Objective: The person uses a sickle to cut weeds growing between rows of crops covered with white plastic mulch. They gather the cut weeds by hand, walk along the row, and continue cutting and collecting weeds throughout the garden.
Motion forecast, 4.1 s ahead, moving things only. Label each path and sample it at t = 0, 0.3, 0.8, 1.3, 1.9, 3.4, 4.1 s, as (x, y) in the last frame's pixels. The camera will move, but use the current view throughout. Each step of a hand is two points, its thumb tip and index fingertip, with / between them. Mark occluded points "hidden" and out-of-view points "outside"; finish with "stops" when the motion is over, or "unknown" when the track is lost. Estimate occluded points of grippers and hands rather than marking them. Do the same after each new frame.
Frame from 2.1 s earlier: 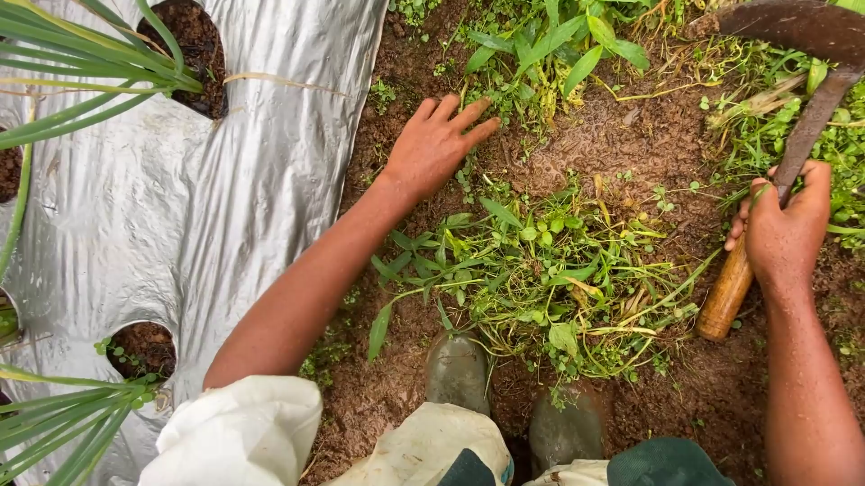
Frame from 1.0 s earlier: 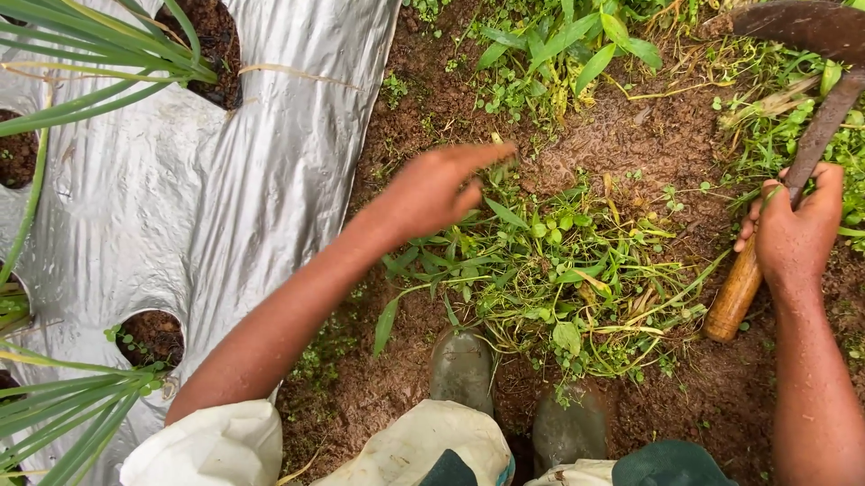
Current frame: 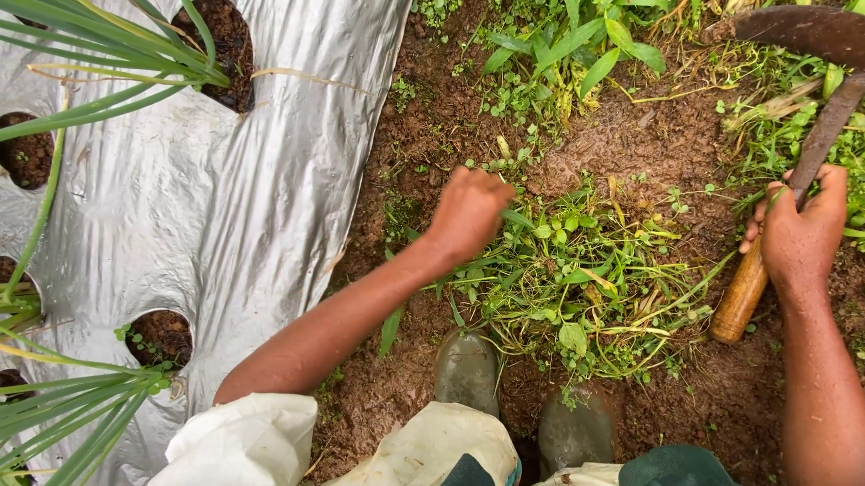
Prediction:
left hand: (490, 201)/(511, 202) (478, 198)/(512, 172) (423, 141)/(431, 140) (503, 236)/(540, 218) (440, 144)/(451, 131) (404, 84)/(393, 93) (453, 149)/(466, 159)

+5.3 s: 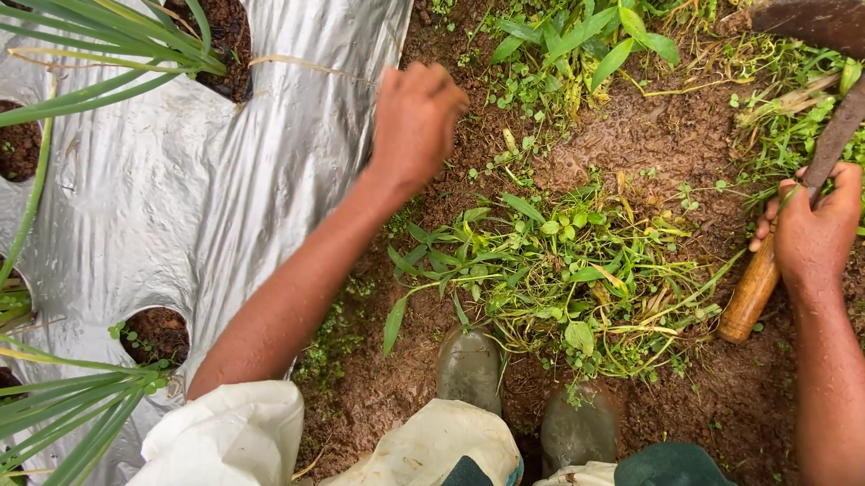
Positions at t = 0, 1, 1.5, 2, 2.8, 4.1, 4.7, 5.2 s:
sickle with wooden handle: (824, 154) (737, 133) (710, 115) (722, 142) (683, 140) (714, 142) (685, 206) (675, 146)
left hand: (448, 93)/(459, 106) (526, 211)/(531, 174) (527, 209)/(532, 177) (543, 185)/(543, 147) (542, 202)/(543, 173) (563, 206)/(554, 167) (572, 197)/(577, 148) (568, 205)/(570, 178)
right hand: (795, 178)/(806, 177) (716, 154)/(721, 149) (691, 141)/(702, 129) (703, 172)/(712, 166) (677, 164)/(676, 158) (690, 164)/(703, 154) (683, 233)/(681, 231) (661, 165)/(667, 160)

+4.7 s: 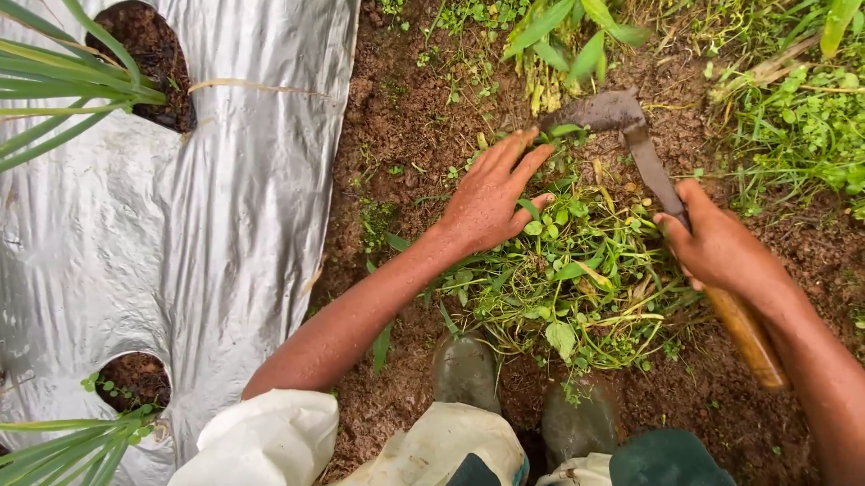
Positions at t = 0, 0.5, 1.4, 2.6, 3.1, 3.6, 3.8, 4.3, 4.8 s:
sickle with wooden handle: (665, 193) (650, 133) (659, 191) (687, 206) outside outside outside outside outside
left hand: (550, 195)/(551, 143) (546, 203)/(547, 174) (539, 222)/(549, 192) (541, 240)/(541, 192) (508, 162)/(518, 147) (489, 67)/(466, 36) (464, 66)/(466, 57) (472, 53)/(480, 48) (437, 17)/(439, 9)
right hand: (666, 221)/(663, 218) (637, 154)/(643, 148) (658, 220)/(660, 217) (693, 236)/(688, 228) outside/(848, 151) outside outside outside outside

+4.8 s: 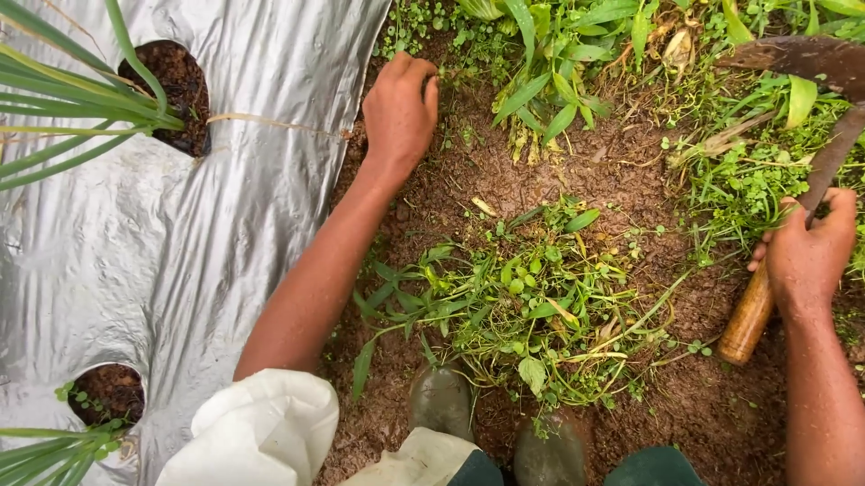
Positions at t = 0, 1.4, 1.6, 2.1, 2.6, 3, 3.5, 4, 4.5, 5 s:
left hand: (435, 79)/(436, 73) (488, 76)/(498, 73) (445, 66)/(470, 36) (475, 75)/(513, 41) (470, 74)/(482, 64) (438, 99)/(466, 85) (447, 182)/(467, 185) (478, 110)/(518, 72) (471, 73)/(479, 72) (455, 95)/(485, 93)

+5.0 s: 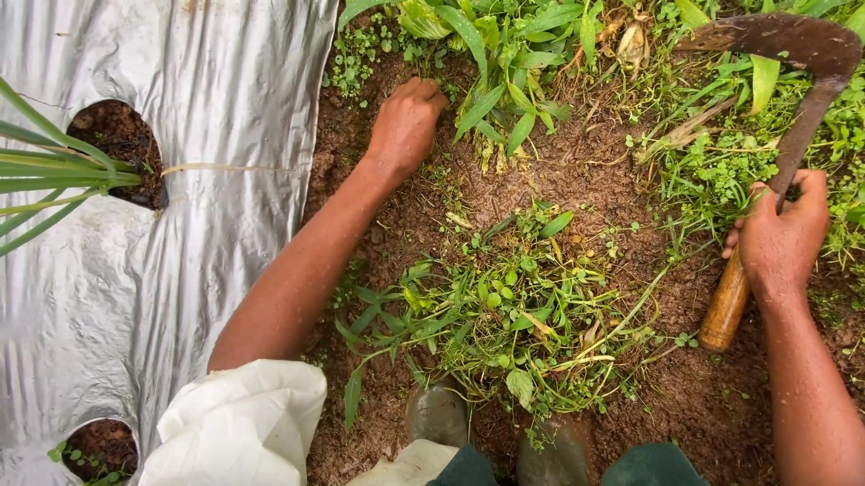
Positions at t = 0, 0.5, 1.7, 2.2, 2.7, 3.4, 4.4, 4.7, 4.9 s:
handful of small green weeds: hidden (437, 58) (443, 137) (508, 285) (507, 294) hidden hidden hidden hidden
left hand: (411, 113)/(441, 107) (435, 78)/(445, 57) (412, 149)/(446, 144) (486, 294)/(503, 287) (419, 201)/(436, 187) (421, 167)/(424, 160) (456, 269)/(423, 285) (509, 232)/(493, 187) (508, 265)/(494, 230)

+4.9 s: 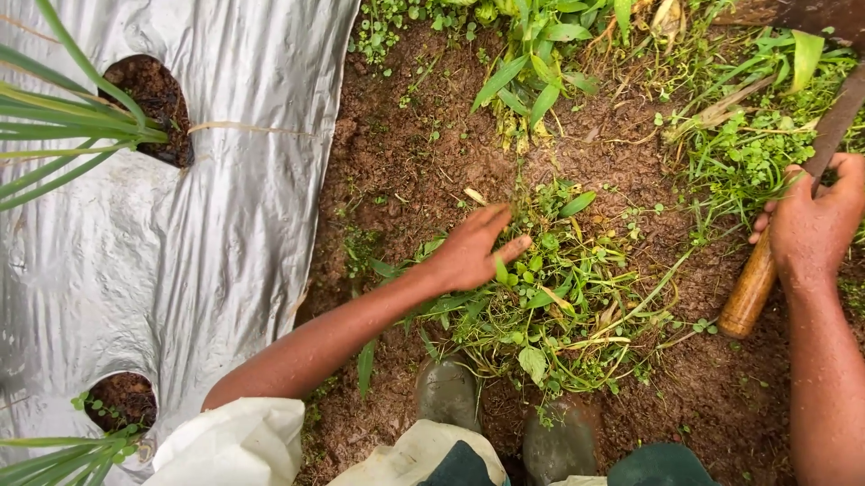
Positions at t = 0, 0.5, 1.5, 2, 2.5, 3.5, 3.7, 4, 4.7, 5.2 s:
left hand: (528, 239)/(514, 206) (418, 124)/(433, 116) (429, 86)/(424, 81) (434, 120)/(448, 112) (415, 116)/(440, 102) (424, 111)/(447, 97) (428, 78)/(444, 54) (447, 77)/(456, 87) (413, 62)/(417, 47) (408, 72)/(427, 58)

